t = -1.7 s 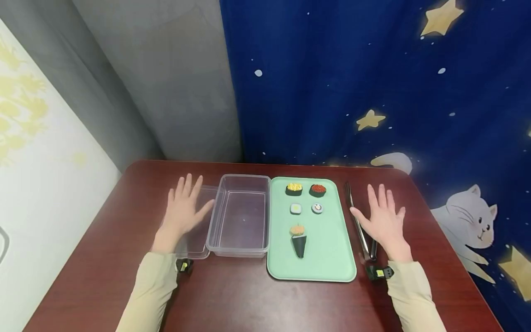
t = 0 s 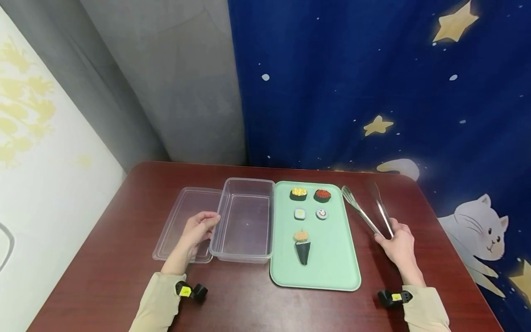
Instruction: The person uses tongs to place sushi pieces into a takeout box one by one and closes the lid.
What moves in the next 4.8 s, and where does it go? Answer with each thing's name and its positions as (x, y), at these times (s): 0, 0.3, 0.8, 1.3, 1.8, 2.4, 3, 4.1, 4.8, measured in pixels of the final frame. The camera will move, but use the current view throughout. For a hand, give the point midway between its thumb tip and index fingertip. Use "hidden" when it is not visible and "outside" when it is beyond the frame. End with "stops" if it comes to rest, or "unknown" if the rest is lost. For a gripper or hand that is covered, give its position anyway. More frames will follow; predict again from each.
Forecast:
metal tongs: (373, 218) (361, 206) (332, 200) (325, 200) (324, 200) (325, 202) (324, 190) (272, 188) (260, 193)
yellow-topped gunkan sushi: (299, 194) (299, 194) (299, 194) (299, 194) (300, 192) (300, 192) (298, 178) (246, 182) (237, 194)
right hand: (380, 228) (368, 217) (342, 209) (335, 206) (334, 205) (334, 207) (335, 196) (284, 190) (273, 191)

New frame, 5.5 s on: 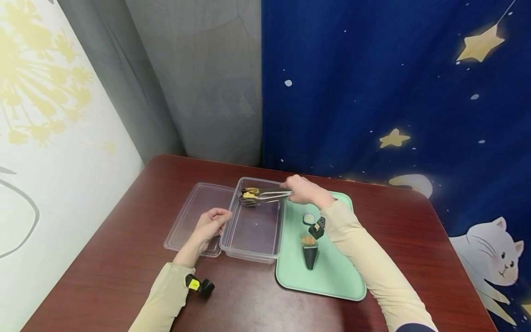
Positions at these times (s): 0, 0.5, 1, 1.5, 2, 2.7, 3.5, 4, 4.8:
metal tongs: (272, 195) (275, 195) (275, 196) (293, 192) (337, 202) (354, 220) (354, 219) (354, 219) (355, 214)
right hand: (281, 192) (284, 191) (284, 192) (304, 196) (343, 209) (361, 229) (362, 229) (362, 231) (363, 226)

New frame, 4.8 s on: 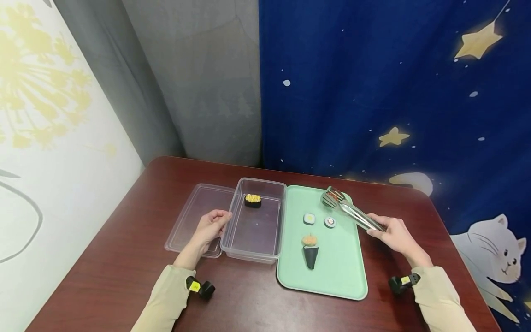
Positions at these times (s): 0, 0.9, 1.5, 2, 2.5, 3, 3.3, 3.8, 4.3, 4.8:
metal tongs: (355, 213) (322, 196) (303, 197) (297, 200) (295, 198) (289, 195) (286, 195) stops
red-topped gunkan sushi: (334, 196) (295, 181) (275, 190) (269, 197) stops
right hand: (363, 225) (331, 205) (311, 202) (305, 205) (305, 200) (301, 195) (304, 192) (298, 189) (297, 192) (298, 186)

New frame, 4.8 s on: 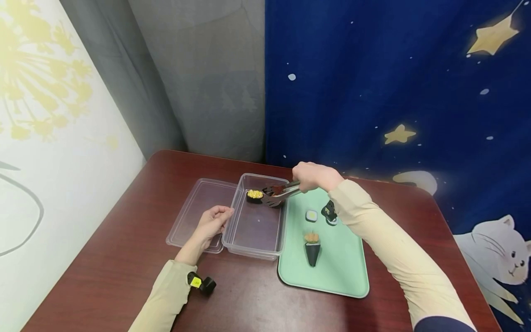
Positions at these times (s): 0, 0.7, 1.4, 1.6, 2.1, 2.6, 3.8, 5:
metal tongs: (285, 191) (307, 189) (341, 210) (343, 216) (346, 227) (345, 226) (346, 218) (305, 199)
square maki roll with yellow-green center: (311, 215) (311, 215) (311, 215) (311, 215) (311, 215) (311, 215) (314, 206) (269, 191)
right hand: (301, 183) (318, 191) (349, 217) (352, 224) (352, 235) (354, 235) (356, 227) (315, 203)

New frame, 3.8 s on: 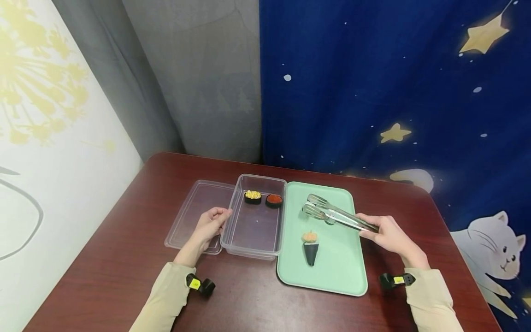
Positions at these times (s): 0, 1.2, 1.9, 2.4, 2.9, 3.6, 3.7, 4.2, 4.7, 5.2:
metal tongs: (344, 217) (303, 199) (279, 205) (275, 206) (273, 208) (277, 207) (279, 204) (305, 199) (335, 210) (350, 227)
square maki roll with yellow-green center: (311, 206) (266, 192) (247, 206) (245, 211) (246, 215) stops
right hand: (354, 225) (312, 203) (289, 207) (285, 207) (283, 206) (287, 205) (290, 204) (314, 204) (345, 218) (359, 237)

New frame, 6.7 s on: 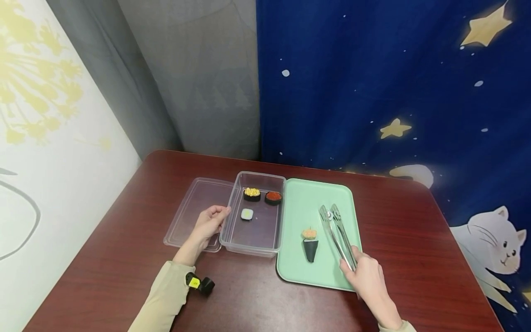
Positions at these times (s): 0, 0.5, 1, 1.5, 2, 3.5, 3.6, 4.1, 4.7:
metal tongs: (342, 240) (343, 234) (335, 218) (309, 212) (288, 220) (279, 216) (281, 216) (317, 234) (328, 267)
round maki roll with red-green center: (330, 215) (329, 208) (317, 192) (288, 188) (267, 199) (264, 213) stops
right hand: (342, 260) (344, 250) (338, 232) (313, 228) (294, 237) (287, 233) (290, 234) (323, 248) (331, 285)

